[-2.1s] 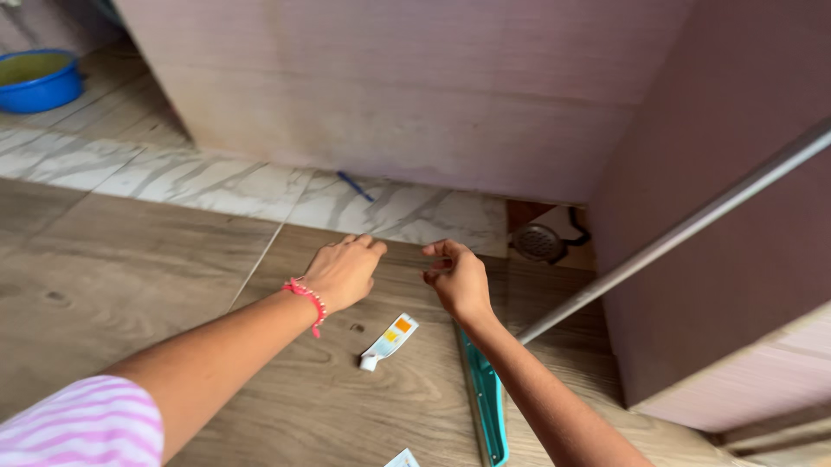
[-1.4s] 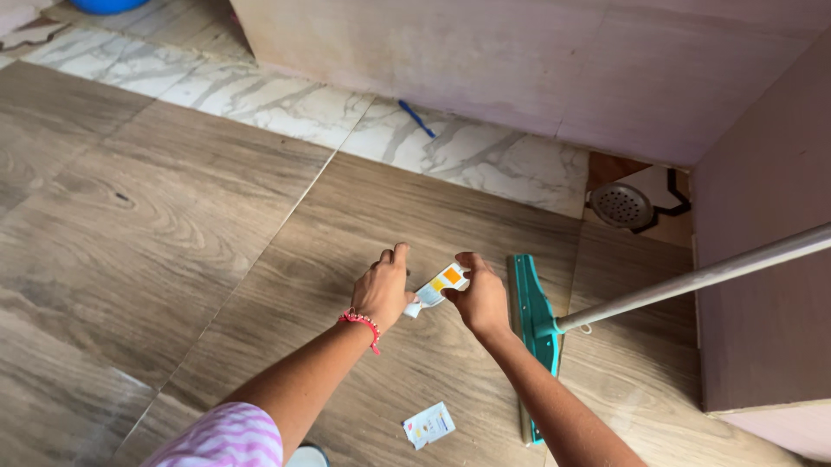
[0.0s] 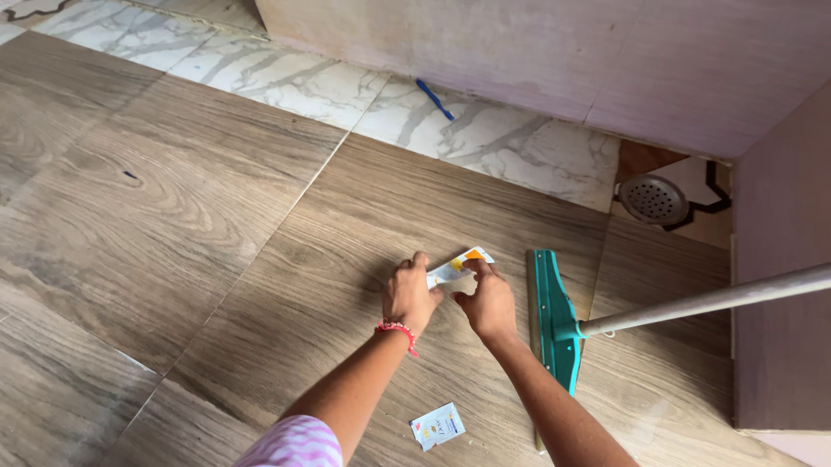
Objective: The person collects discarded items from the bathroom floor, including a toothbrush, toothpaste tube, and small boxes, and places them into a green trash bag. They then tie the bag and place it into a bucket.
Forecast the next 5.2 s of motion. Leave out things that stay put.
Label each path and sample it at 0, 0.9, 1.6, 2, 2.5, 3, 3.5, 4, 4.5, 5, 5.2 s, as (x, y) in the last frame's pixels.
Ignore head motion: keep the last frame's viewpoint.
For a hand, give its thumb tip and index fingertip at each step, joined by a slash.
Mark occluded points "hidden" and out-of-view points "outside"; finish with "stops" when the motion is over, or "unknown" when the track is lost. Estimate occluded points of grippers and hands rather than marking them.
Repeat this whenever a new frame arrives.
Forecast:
white and orange toothpaste tube: (457, 269) (590, 290) outside outside hidden hidden hidden hidden hidden hidden hidden
left hand: (438, 290)/(424, 258) (588, 247)/(593, 210) outside outside unknown
right hand: (453, 298)/(467, 265) (585, 259)/(585, 252) outside outside unknown

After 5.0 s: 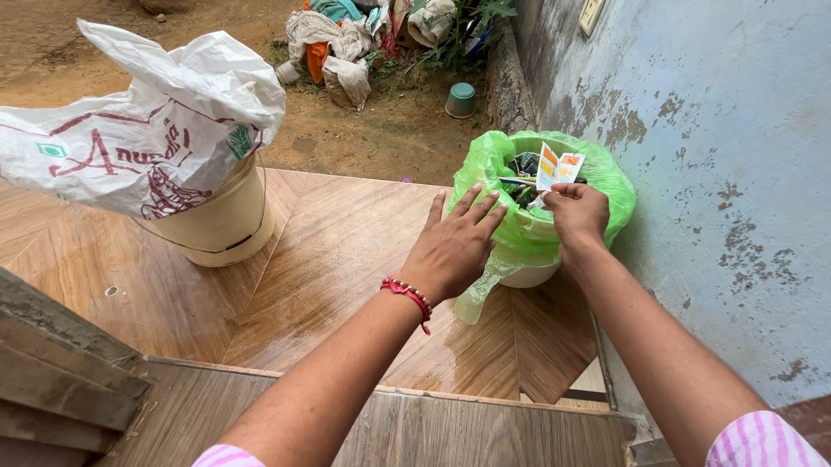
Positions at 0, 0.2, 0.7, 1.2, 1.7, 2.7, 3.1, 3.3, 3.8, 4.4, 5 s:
white and orange toothpaste tube: (545, 173) (548, 165) (558, 138) (540, 174) (555, 183) (555, 183) (555, 183) (555, 183) (555, 183) (555, 183) hidden
left hand: (491, 241)/(503, 204) (493, 227)/(506, 196) (502, 196)/(517, 167) (504, 196)/(523, 164) (498, 197)/(518, 165) (472, 204)/(498, 155) (424, 241)/(443, 181) (395, 259)/(408, 195) (294, 315)/(267, 224) outside outside
right hand: (545, 195)/(552, 190) (544, 189)/(551, 184) (546, 170)/(556, 166) (539, 173)/(561, 162) (537, 173)/(560, 159) (516, 162)/(545, 140) (484, 175)/(519, 147) (451, 179)/(487, 150) (338, 195)/(373, 154) (33, 324)/(76, 252) outside

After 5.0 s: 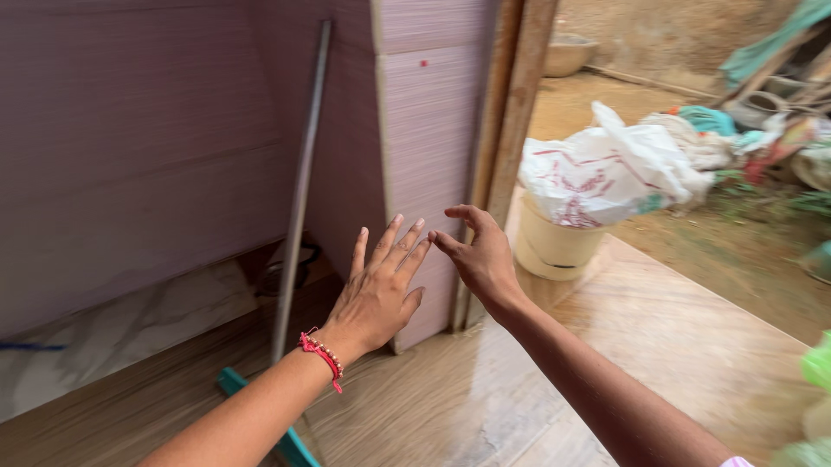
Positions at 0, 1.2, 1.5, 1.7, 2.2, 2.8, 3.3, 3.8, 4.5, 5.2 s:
left hand: (422, 291)/(427, 236) (177, 425)/(150, 353) outside/(83, 434) outside outside outside outside outside outside outside
right hand: (432, 235)/(450, 214) (178, 362)/(189, 318) (131, 448)/(133, 394) outside/(106, 440) outside outside outside outside outside outside

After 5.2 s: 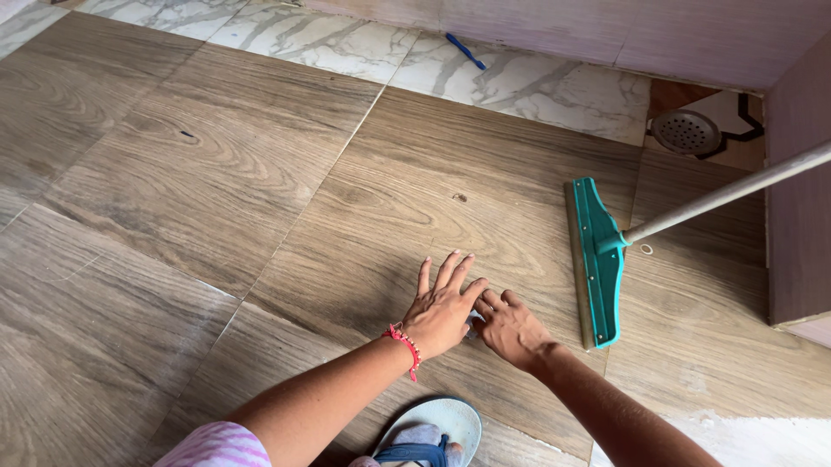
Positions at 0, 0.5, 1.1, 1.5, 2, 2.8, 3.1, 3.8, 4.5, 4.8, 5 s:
small empty sachet: (474, 319) (476, 277) (478, 245) (533, 252) (651, 278) outside outside hidden hidden hidden hidden
left hand: (464, 328)/(482, 281) (461, 302)/(461, 243) (463, 250)/(455, 253) (510, 256)/(497, 256) (595, 281)/(586, 269) outside outside outside outside outside outside
right hand: (491, 333)/(477, 316) (482, 279)/(480, 274) (490, 232)/(484, 238) (522, 258)/(528, 254) (613, 279)/(619, 265) outside outside outside outside outside unknown

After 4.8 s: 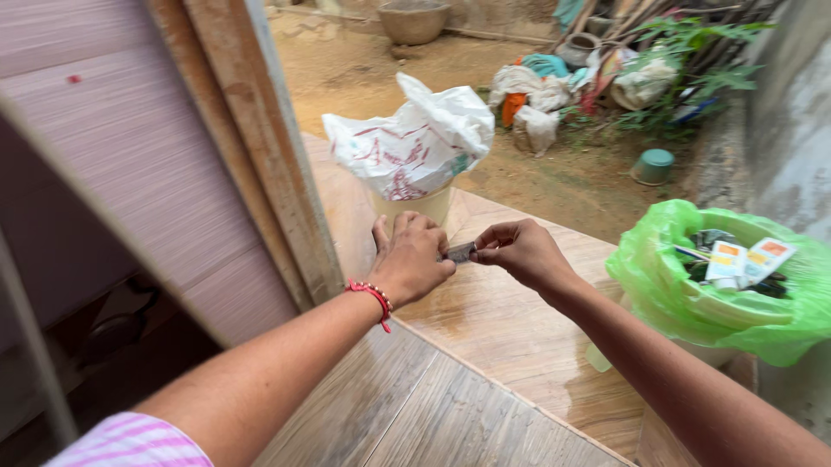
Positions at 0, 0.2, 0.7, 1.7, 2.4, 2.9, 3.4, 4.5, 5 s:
small empty sachet: (461, 253) (491, 251) (567, 250) (667, 263) (652, 240) (666, 228) (673, 220) (740, 241) hidden
left hand: (448, 268)/(440, 259) (471, 256)/(478, 254) (552, 249)/(551, 244) (590, 244)/(592, 236) (595, 250)/(596, 229) (616, 251)/(614, 230) (628, 221)/(627, 203) (642, 224)/(649, 210) (647, 259)/(668, 240)
right hand: (476, 257)/(477, 256) (507, 254)/(509, 252) (587, 257)/(593, 254) (693, 266)/(703, 269) (676, 241)/(681, 243) (690, 226)/(691, 229) (699, 220)/(700, 224) (765, 245)/(766, 248) (724, 293)/(738, 285)

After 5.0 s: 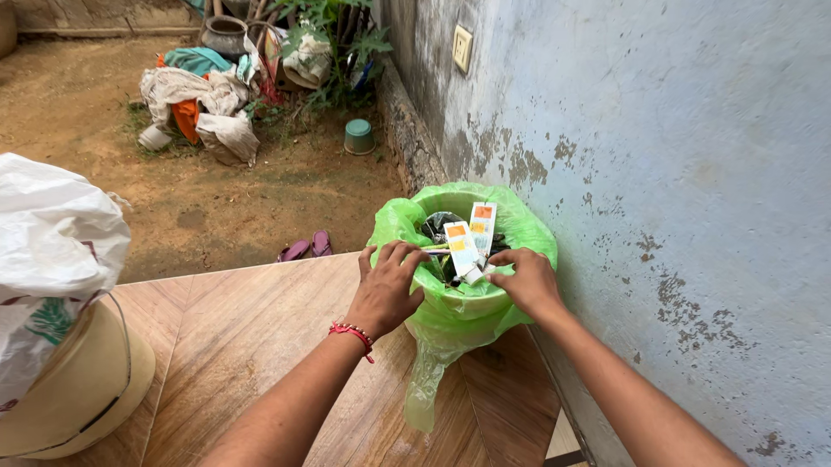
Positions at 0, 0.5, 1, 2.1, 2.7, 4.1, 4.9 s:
bin lined with green trash bag: (464, 266) (464, 266) (460, 269) (471, 350) (464, 348) (475, 344) (467, 341)
left hand: (418, 290)/(425, 259) (407, 296)/(418, 268) (397, 300)/(407, 273) (382, 319)/(408, 291) (393, 331)/(405, 264) (375, 316)/(367, 318) (394, 307)/(345, 288)
right hand: (489, 277)/(493, 262) (473, 307)/(474, 295) (477, 298)/(478, 304) (496, 402)/(501, 404) (521, 317)/(526, 278) (546, 278)/(550, 272) (541, 284)/(550, 272)

